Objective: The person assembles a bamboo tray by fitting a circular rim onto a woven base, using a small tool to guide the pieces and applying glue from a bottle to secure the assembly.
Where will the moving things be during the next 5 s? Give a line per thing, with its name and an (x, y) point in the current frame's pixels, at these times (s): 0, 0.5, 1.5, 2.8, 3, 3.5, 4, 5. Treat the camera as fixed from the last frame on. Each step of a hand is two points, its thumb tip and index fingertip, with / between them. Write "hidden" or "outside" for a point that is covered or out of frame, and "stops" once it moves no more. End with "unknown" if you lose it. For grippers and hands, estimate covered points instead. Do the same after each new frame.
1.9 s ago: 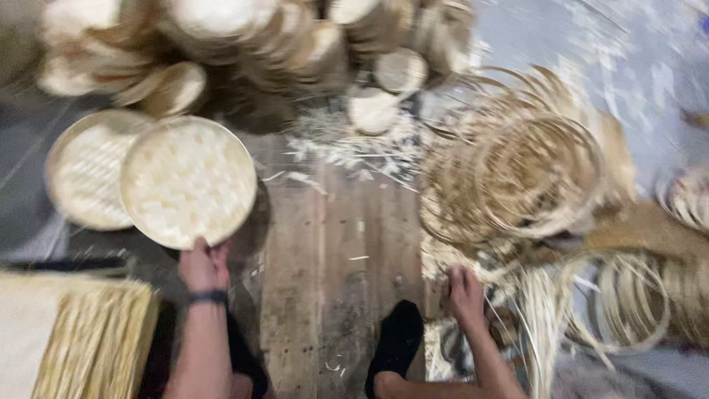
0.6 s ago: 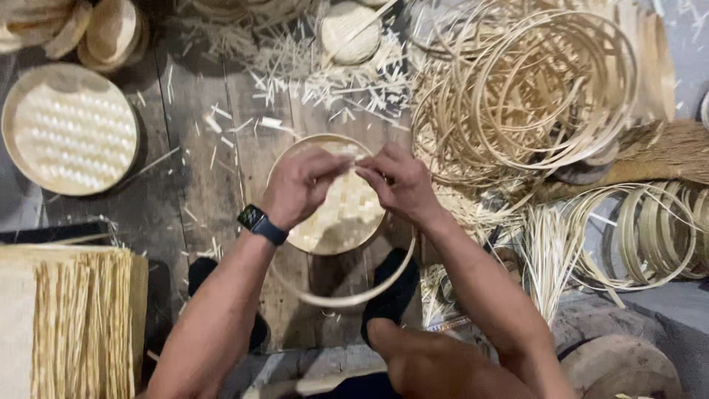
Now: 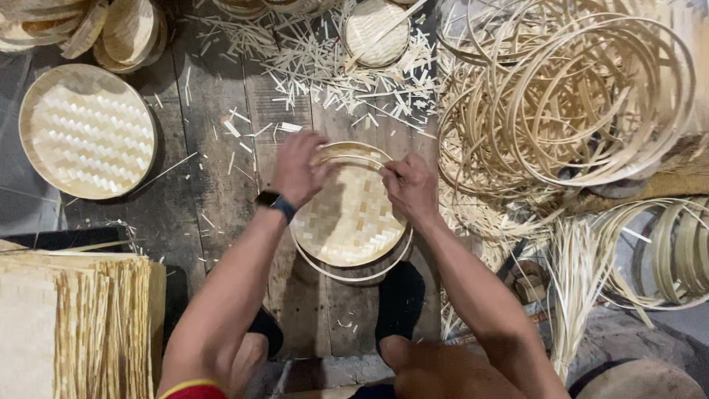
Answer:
round woven bamboo tray: (348, 206) (353, 208) (355, 210) (349, 197) (348, 196) (343, 194) (341, 190) (338, 199)
bamboo rim hoop: (352, 219) (352, 207) (354, 209) (349, 197) (348, 196) (343, 194) (341, 190) (337, 200)
small green clip: hidden (397, 159) (374, 137) (350, 137) stops
left hand: (333, 165)/(324, 142) (344, 152)/(340, 144) (347, 153)/(343, 148) (330, 253)/(323, 244) (329, 252)/(321, 242) (323, 256)/(321, 244) (319, 246)/(312, 239) (330, 265)/(324, 255)
right hand: (384, 171)/(386, 167) (382, 161)/(394, 153) (370, 148)/(371, 131) (368, 257)/(375, 251) (364, 256)/(368, 245) (364, 258)/(361, 254) (356, 255)/(356, 249) (364, 263)/(366, 258)

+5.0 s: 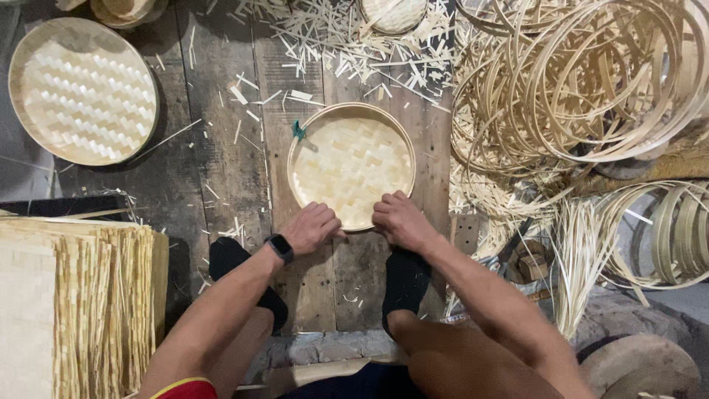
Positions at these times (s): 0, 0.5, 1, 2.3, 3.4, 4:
round woven bamboo tray: (351, 166) (352, 170) (349, 169) (339, 189) (333, 186) (333, 186)
bamboo rim hoop: (351, 166) (352, 171) (350, 170) (341, 188) (393, 248) (395, 250)
small green clip: (298, 131) (298, 131) (298, 131) (289, 116) hidden (338, 176)
left hand: (342, 231)/(336, 222) (344, 231)/(332, 225) (344, 228)/(333, 221) (298, 152)/(295, 149) (383, 199)/(382, 198) (387, 217)/(382, 214)
right hand: (375, 231)/(378, 226) (357, 132)/(355, 86) (325, 130)/(332, 106) (315, 134)/(307, 118) (401, 198)/(397, 199) (402, 217)/(392, 205)

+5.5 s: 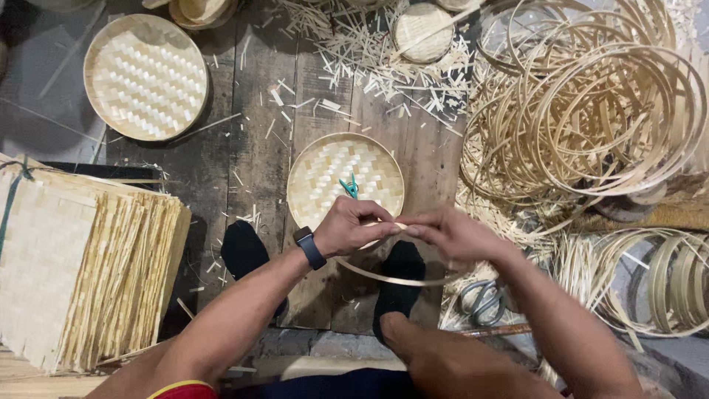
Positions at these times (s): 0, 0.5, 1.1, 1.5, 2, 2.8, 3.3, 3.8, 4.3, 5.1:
round woven bamboo tray: (346, 186) (346, 186) (346, 186) (346, 186) (353, 185) (350, 184) (348, 177) (345, 178) (347, 181) (341, 164)
bamboo rim hoop: (399, 254) (395, 247) (355, 193) (353, 188) (353, 189) (351, 187) (348, 177) (345, 178) (347, 181) (341, 164)
small green clip: (350, 186) (350, 186) (350, 186) (350, 186) (353, 173) (353, 122) (293, 125) stops
left hand: (393, 228)/(391, 223) (391, 216)/(389, 213) (334, 143)/(329, 138) (340, 139)/(337, 133) (341, 138)/(338, 135) (343, 138)/(341, 135) (323, 229)/(318, 208) (323, 232)/(314, 221) (324, 236)/(315, 222) (328, 219)/(320, 217)
right hand: (410, 233)/(396, 226) (408, 219)/(396, 213) (395, 149)/(399, 149) (394, 154)/(399, 153) (355, 172)/(365, 152) (355, 133)/(358, 122) (368, 234)/(371, 224) (369, 234)/(370, 229) (365, 239)/(363, 220) (364, 220)/(366, 215)

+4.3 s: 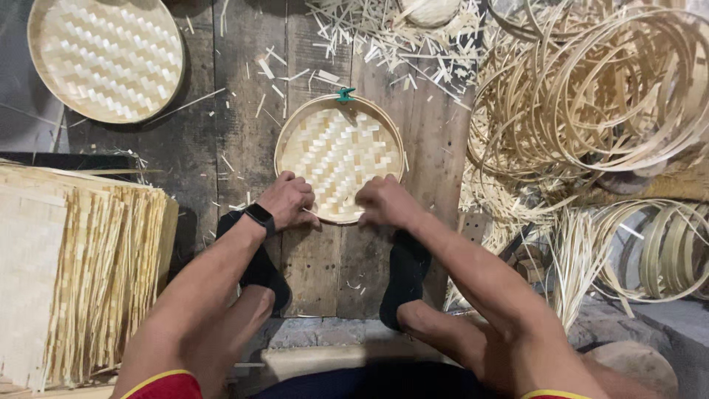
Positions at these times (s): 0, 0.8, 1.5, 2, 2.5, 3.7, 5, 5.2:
round woven bamboo tray: (340, 160) (334, 142) (340, 137) (344, 139) (343, 137) (342, 132) stops
bamboo rim hoop: (340, 160) (333, 141) (340, 137) (343, 137) (342, 134) stops
left hand: (318, 222)/(307, 207) (322, 205)/(313, 203) (327, 203)/(318, 194) (339, 200)/(322, 193) (342, 198)/(325, 193) (338, 198)/(327, 195) (330, 194)/(329, 193) (328, 195)/(328, 192)
right hand: (363, 223)/(360, 203) (361, 203)/(362, 197) (370, 191)/(365, 188) (302, 92)/(317, 75) (345, 74)/(362, 74) (361, 198)/(358, 192) (351, 196)/(349, 192) (348, 198)/(350, 193)

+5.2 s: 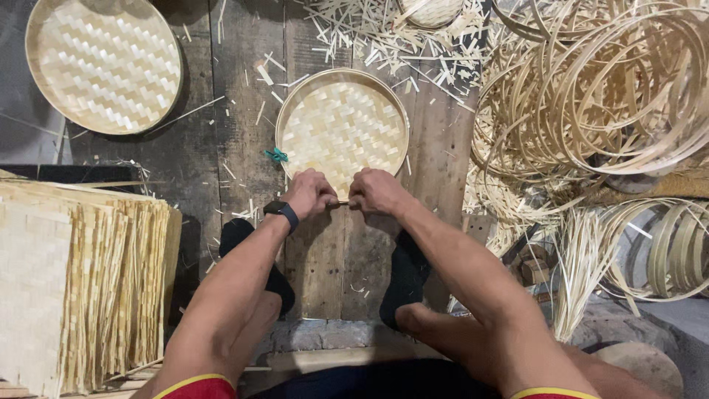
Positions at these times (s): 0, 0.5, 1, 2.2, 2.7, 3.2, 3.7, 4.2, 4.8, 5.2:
round woven bamboo tray: (342, 135) (344, 141) (348, 132) (339, 138) (331, 132) (340, 134) (326, 143) (322, 139) (315, 139) (327, 139)
bamboo rim hoop: (342, 135) (344, 141) (348, 132) (339, 138) (331, 132) (340, 134) (326, 143) (322, 139) (315, 139) (327, 139)
left hand: (333, 200)/(333, 197) (326, 196)/(315, 187) (318, 183)/(303, 193) (367, 198)/(352, 199) (344, 205)/(341, 188) (352, 196)/(353, 159) (357, 203)/(343, 168) (342, 205)/(333, 183) (287, 165)/(262, 155) (275, 123)/(270, 110)
right hand: (354, 202)/(355, 198) (353, 208)/(365, 193) (344, 204)/(362, 190) (384, 179)/(402, 177) (391, 170)/(404, 170) (391, 172)/(403, 168) (337, 166)/(347, 167) (341, 173)/(349, 170) (339, 141)/(339, 129) (321, 83)/(323, 73)

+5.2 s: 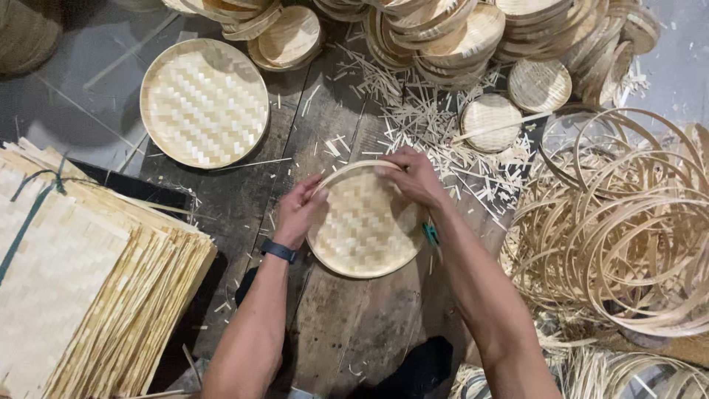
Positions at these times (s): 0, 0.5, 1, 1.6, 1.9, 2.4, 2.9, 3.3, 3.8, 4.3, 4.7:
round woven bamboo tray: (367, 219) (366, 217) (376, 223) (368, 223) (368, 226) (350, 235) (346, 217) (349, 213) (350, 217) (387, 213) (394, 213)
bamboo rim hoop: (367, 219) (366, 217) (376, 223) (368, 223) (368, 226) (350, 235) (346, 217) (349, 213) (350, 217) (387, 213) (394, 213)
small green clip: (430, 233) (430, 233) (449, 263) (477, 290) hidden hidden hidden hidden outside hidden hidden
left hand: (324, 194)/(321, 180) (334, 177)/(332, 171) (315, 224)/(310, 220) (316, 237)/(314, 234) (349, 256)/(341, 243) (384, 291)/(374, 289) (366, 278)/(361, 274) (367, 273)/(360, 270) (349, 229)/(337, 219) (369, 255)/(363, 245) (352, 257)/(347, 236)
right hand: (377, 173)/(379, 163) (388, 166)/(388, 160) (424, 253)/(447, 242) (471, 258)/(465, 251) (426, 244)/(426, 244) (397, 269)/(411, 269) (396, 254)/(405, 254) (400, 252)/(411, 250) outside outside outside

